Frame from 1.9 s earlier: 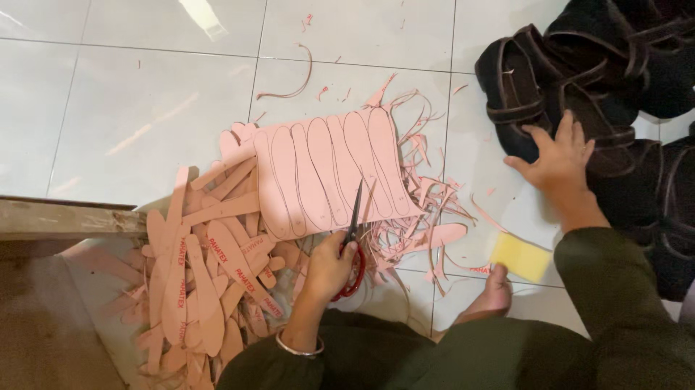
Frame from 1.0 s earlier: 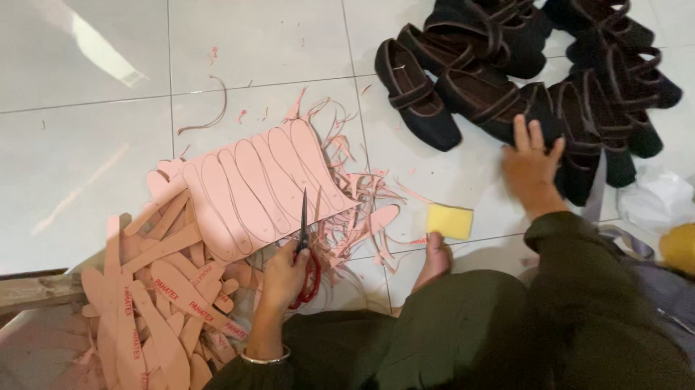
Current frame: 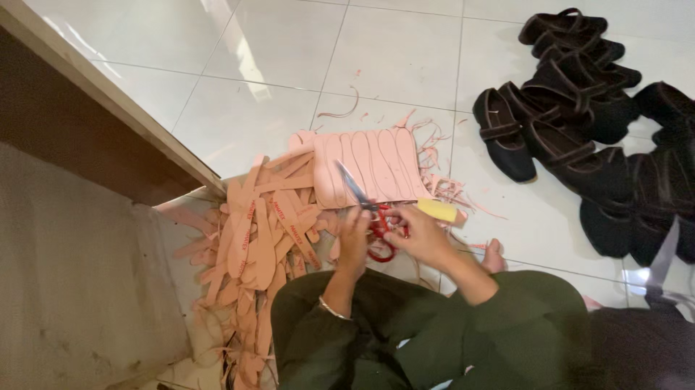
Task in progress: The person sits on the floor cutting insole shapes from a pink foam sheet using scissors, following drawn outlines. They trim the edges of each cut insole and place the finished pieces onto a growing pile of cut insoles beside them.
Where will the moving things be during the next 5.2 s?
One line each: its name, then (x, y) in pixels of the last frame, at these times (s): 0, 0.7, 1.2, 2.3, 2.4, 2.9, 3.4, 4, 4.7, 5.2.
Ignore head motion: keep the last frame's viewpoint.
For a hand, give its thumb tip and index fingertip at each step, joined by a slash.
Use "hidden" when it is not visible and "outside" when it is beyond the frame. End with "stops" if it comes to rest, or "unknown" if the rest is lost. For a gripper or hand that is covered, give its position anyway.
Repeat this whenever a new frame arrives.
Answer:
red-handled scissors: (371, 210) (444, 180) outside (683, 260) (677, 256) (670, 223) outside outside outside outside
black strap shoe: (681, 200) (681, 200) (681, 200) (681, 200) (678, 194) (671, 163) (665, 148) stops
left hand: (369, 209)/(375, 200) (312, 190)/(296, 174) (312, 190)/(298, 180) (305, 195)/(293, 190) (304, 197)/(291, 193) (292, 210)/(285, 199) (288, 206)/(283, 199) (281, 199)/(274, 189) (237, 217)/(230, 205) (243, 222)/(236, 211)
right hand: (386, 235)/(390, 209) (438, 206)/(446, 180) outside (652, 241)/(657, 255) (648, 235)/(656, 251) (656, 210)/(676, 215) outside outside outside (688, 274)/(690, 283)

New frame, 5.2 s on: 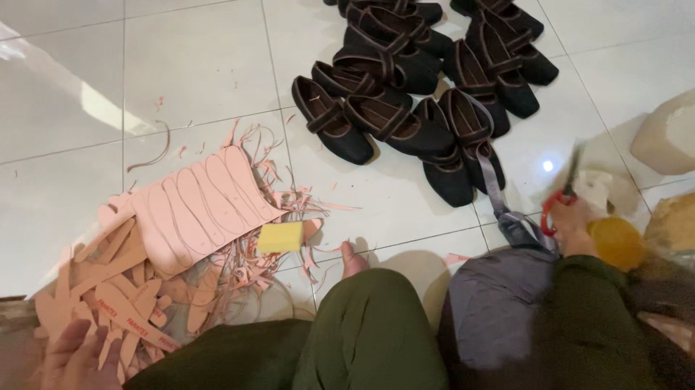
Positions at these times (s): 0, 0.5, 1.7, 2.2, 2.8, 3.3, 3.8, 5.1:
red-handled scissors: (566, 195) (530, 163) (311, 197) (308, 197) (310, 235) (303, 238) (307, 237) (309, 238)
pink foam sheet with drawn outlines: (202, 208) (202, 208) (242, 192) (214, 188) (81, 214) (141, 185) (145, 187) (166, 181)
left hand: (98, 323)/(83, 316) (140, 288)/(126, 272) (251, 226)/(246, 217) (270, 250)/(275, 242) (217, 246)/(218, 230) (246, 243)/(241, 233) (246, 244)/(242, 232) (238, 244)/(220, 224)
right hand: (543, 183)/(548, 189) (505, 172)/(511, 166) (293, 208)/(299, 210) (291, 219)/(295, 211) (306, 259)/(305, 244) (299, 260)/(293, 246) (300, 254)/(302, 248) (308, 255)/(316, 259)

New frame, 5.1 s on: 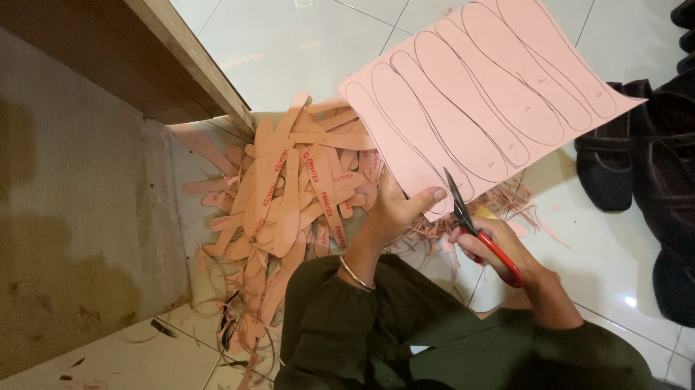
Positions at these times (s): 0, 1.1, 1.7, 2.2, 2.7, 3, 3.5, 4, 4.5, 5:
red-handled scissors: (468, 223) (457, 222) (460, 226) (465, 228) (457, 232) (458, 232) (462, 231) (462, 229) (459, 229) (504, 236)
pink foam sheet with drawn outlines: (478, 103) (490, 118) (488, 117) (510, 128) (488, 132) (505, 132) (468, 137) (500, 129) (489, 134) (440, 121)
left hand: (439, 191)/(432, 161) (434, 178)/(421, 153) (438, 182)/(426, 156) (445, 190)/(435, 156) (422, 172)/(416, 153) (426, 178)/(420, 148) (415, 174)/(415, 150) (421, 175)/(421, 149) (418, 174)/(417, 150) (393, 159)/(384, 136)
right hand: (460, 237)/(455, 243) (448, 233)/(445, 244) (448, 235)/(447, 248) (456, 240)/(457, 251) (446, 244)/(446, 253) (448, 244)/(451, 253) (460, 249)/(447, 250) (450, 241)/(457, 254) (444, 239)/(454, 256) (523, 245)/(495, 261)

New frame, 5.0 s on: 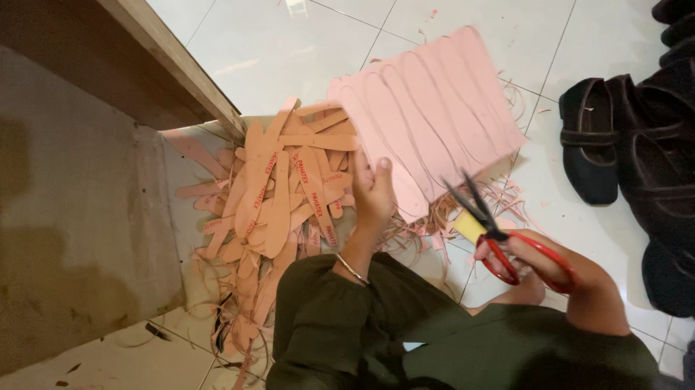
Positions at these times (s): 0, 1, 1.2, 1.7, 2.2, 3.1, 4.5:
red-handled scissors: (494, 233) (457, 223) (459, 223) (460, 224) (459, 222) (456, 223) (447, 227)
pink foam sheet with drawn outlines: (429, 121) (498, 141) (496, 141) (481, 143) (495, 156) (491, 167) (478, 187)
left hand: (384, 160)/(374, 137) (420, 179)/(420, 190) (420, 180)/(420, 197) (419, 181)/(420, 195) (429, 188)/(434, 201) (425, 180)/(428, 198) (416, 181)/(417, 204)
right hand: (513, 241)/(487, 258) (457, 231)/(454, 249) (458, 231)/(458, 252) (457, 234)/(465, 254) (453, 230)/(449, 240) (452, 229)/(445, 244) (444, 234)/(441, 256)

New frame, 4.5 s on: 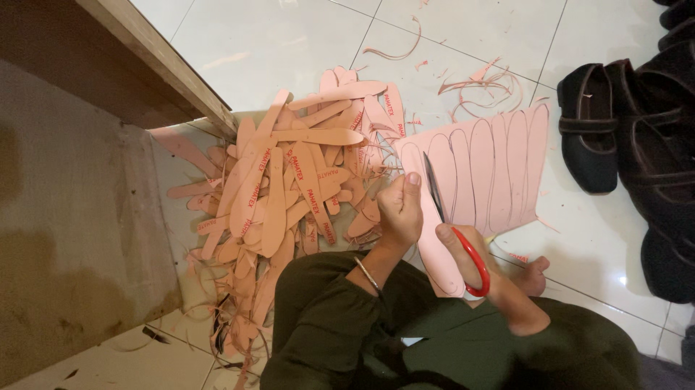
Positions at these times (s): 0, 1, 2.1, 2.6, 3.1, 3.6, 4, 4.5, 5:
red-handled scissors: (445, 220) (448, 221) (440, 229) (444, 224) (447, 219) (447, 219) (455, 209) (463, 198) (454, 206)
pink foam sheet with drawn outlines: (476, 179) (481, 185) (475, 187) (482, 188) (492, 192) (486, 196) (511, 198) (501, 210) (501, 210)
pink foam insole piece: hidden hidden hidden hidden hidden hidden (449, 255) (418, 231) (420, 232)
left hand: (414, 174)/(415, 198) (423, 182)/(423, 209) (412, 171)/(409, 194) (416, 174)/(416, 198) (426, 179)/(425, 200) (423, 178)/(424, 199) (436, 184)/(442, 195) (419, 174)/(428, 180) (435, 178)/(437, 189)
right hand: (442, 227)/(439, 249) (448, 225)/(436, 255) (435, 234)/(446, 259) (441, 232)/(448, 256) (448, 224)/(438, 248) (444, 223)/(445, 249) (457, 211)/(435, 241) (469, 204)/(446, 216) (450, 216)/(440, 223)

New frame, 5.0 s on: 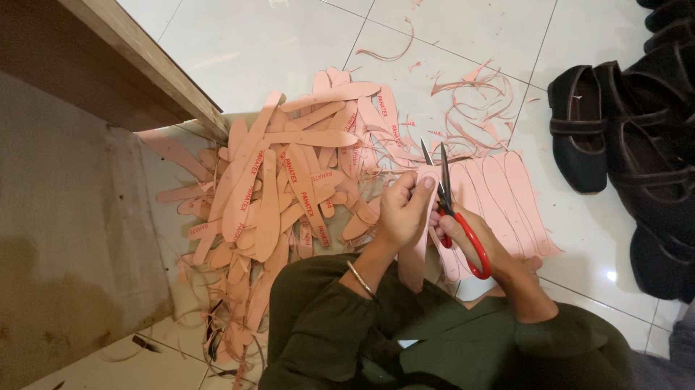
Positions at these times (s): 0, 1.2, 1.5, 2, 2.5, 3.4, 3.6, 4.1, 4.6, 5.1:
red-handled scissors: (447, 207) (463, 211) (480, 184) (467, 195) (440, 216) (446, 212) (447, 212) (446, 214) (444, 209) (451, 207)
pink foam insole piece: (415, 233) (412, 239) (448, 184) (413, 159) (364, 188) (363, 209) (362, 210) (357, 193) (360, 188) (352, 181)
left hand: (428, 179)/(431, 190) (435, 184)/(438, 195) (449, 205)/(437, 194) (451, 199)/(427, 166) (426, 182)/(420, 168) (423, 185)/(414, 174) (423, 185)/(413, 174) (418, 182)/(406, 169) (431, 192)/(420, 181) (422, 181)/(413, 173)
right hand: (444, 217)/(434, 224) (466, 216)/(460, 237) (492, 183)/(461, 209) (479, 203)/(441, 202) (448, 231)/(423, 235) (452, 218)/(433, 235) (451, 219)/(434, 236) (452, 217)/(439, 244) (448, 213)/(425, 228) (455, 215)/(430, 222)

